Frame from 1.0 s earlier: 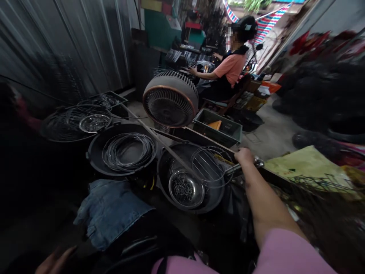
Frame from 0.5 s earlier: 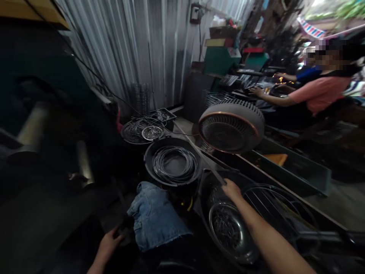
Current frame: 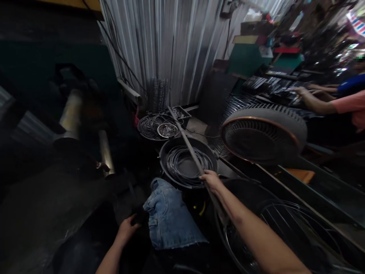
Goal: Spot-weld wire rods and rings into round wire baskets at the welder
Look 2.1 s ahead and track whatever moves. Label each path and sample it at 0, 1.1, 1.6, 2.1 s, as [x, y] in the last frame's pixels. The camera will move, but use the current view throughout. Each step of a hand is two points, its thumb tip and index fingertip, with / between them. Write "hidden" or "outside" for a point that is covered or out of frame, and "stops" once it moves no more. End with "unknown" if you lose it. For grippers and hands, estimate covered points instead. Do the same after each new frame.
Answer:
long metal pipe: [193, 153] hidden [148, 134] [150, 134]

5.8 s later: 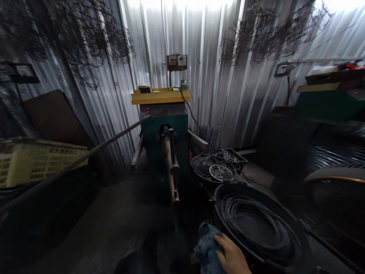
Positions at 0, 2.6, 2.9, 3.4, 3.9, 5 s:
round wire basket frame: hidden hidden outside outside [116, 251] [171, 256]

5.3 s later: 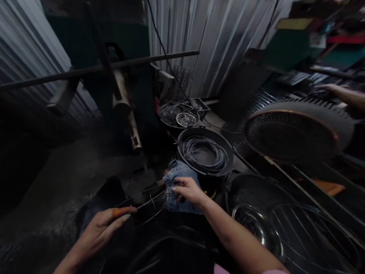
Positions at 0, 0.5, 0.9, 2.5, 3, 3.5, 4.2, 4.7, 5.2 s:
round wire basket frame: [147, 205] [150, 198] [145, 190] hidden hidden [160, 180] [148, 193] [138, 197] [134, 186]
wire ring: hidden hidden hidden [221, 155] [219, 165] [217, 178] [180, 177] [132, 184] [129, 176]
left hand: [126, 214]/[134, 208] [143, 212]/[134, 190] [134, 193]/[128, 172] [205, 153]/[203, 153] unknown
right hand: [170, 185]/[171, 184] [205, 169]/[204, 168] [203, 164]/[205, 162] [250, 146]/[247, 149] unknown

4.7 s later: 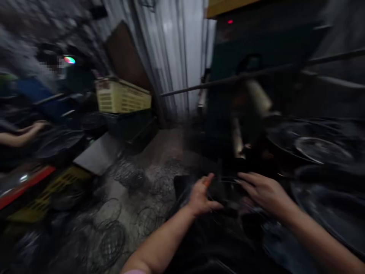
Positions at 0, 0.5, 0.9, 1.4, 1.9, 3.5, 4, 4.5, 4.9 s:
round wire basket frame: [228, 198] [229, 187] [238, 169] [242, 156] [239, 152] [246, 159] [241, 153] [246, 158] [239, 155]
wire ring: [227, 183] [228, 175] [240, 159] [244, 149] [241, 145] [253, 154] [246, 148] [251, 152] [244, 151]
left hand: [221, 206]/[212, 175] [214, 191]/[209, 163] [218, 167]/[227, 158] [227, 160]/[234, 153] [226, 155]/[229, 149] [248, 170]/[236, 152] unknown

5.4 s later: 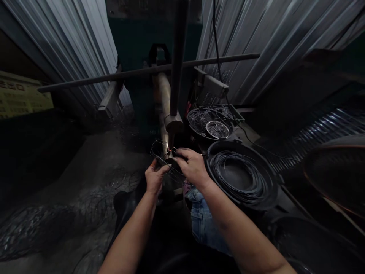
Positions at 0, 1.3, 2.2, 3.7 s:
left hand: [170, 165]/[162, 157] [166, 162]/[164, 163] [160, 163]/[165, 166] [174, 175]/[164, 161]
right hand: [178, 159]/[175, 158] [183, 162]/[181, 162] [178, 162]/[175, 164] [185, 167]/[181, 171]

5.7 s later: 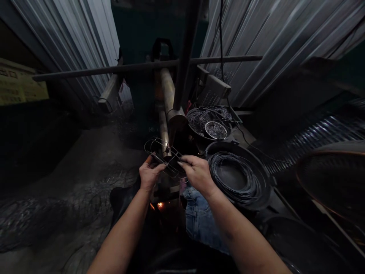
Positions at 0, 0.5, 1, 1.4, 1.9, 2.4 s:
round wire basket frame: [164, 158] [167, 157] [170, 164] [166, 161] stops
wire ring: [167, 152] [170, 152] [173, 158] [169, 155] stops
left hand: [166, 164]/[156, 154] [167, 161]/[161, 155] [169, 166]/[165, 163] [163, 164]/[161, 164] [163, 163]/[160, 160] [165, 161]/[164, 162]
right hand: [181, 162]/[178, 167] [175, 154]/[172, 155] [189, 169]/[187, 167] [182, 167]/[181, 157] [180, 165]/[179, 158] [180, 161]/[180, 152]

